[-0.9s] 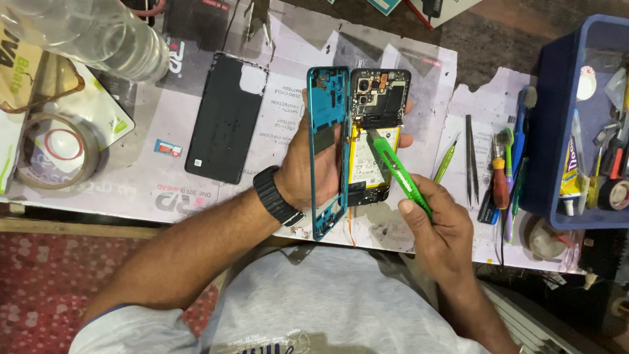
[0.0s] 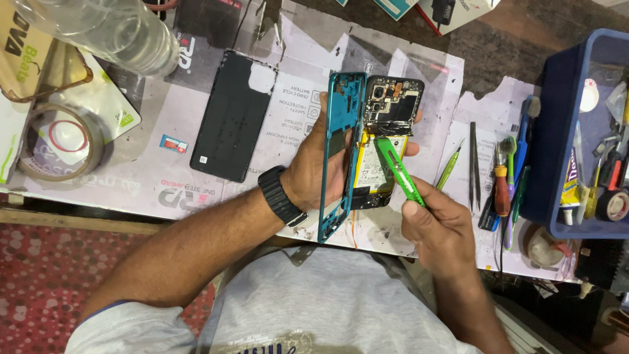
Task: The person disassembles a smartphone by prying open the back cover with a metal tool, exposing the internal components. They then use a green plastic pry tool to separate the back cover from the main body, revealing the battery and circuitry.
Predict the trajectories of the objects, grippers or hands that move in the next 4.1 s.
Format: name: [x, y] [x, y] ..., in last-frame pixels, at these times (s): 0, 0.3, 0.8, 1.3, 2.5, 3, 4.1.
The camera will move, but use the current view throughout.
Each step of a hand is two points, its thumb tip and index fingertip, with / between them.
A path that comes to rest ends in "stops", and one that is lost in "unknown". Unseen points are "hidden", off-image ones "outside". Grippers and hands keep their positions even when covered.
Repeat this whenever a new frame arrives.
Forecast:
smartphone body with yellow-edged battery: [384, 143] [386, 144] [384, 145] [382, 145] [392, 151] [386, 149] [397, 142]
teal phone mid-frame: [341, 155] [343, 155] [333, 146] [325, 140] [240, 112] [238, 56] [256, 113]
green utility knife: [398, 171] [399, 171] [420, 195] [458, 169] [487, 186] [486, 182] [432, 204]
left hand: [317, 99]/[401, 96] [320, 99]/[402, 97] [331, 93]/[405, 99] [338, 96]/[404, 104] [231, 74]/[235, 82] [239, 76]/[227, 58] [401, 156]/[386, 108]
right hand: [411, 207]/[399, 177] [418, 205]/[399, 182] [425, 229]/[417, 213] [396, 183]/[417, 163] [414, 191]/[436, 170] [409, 188]/[429, 168] [389, 193]/[426, 174]

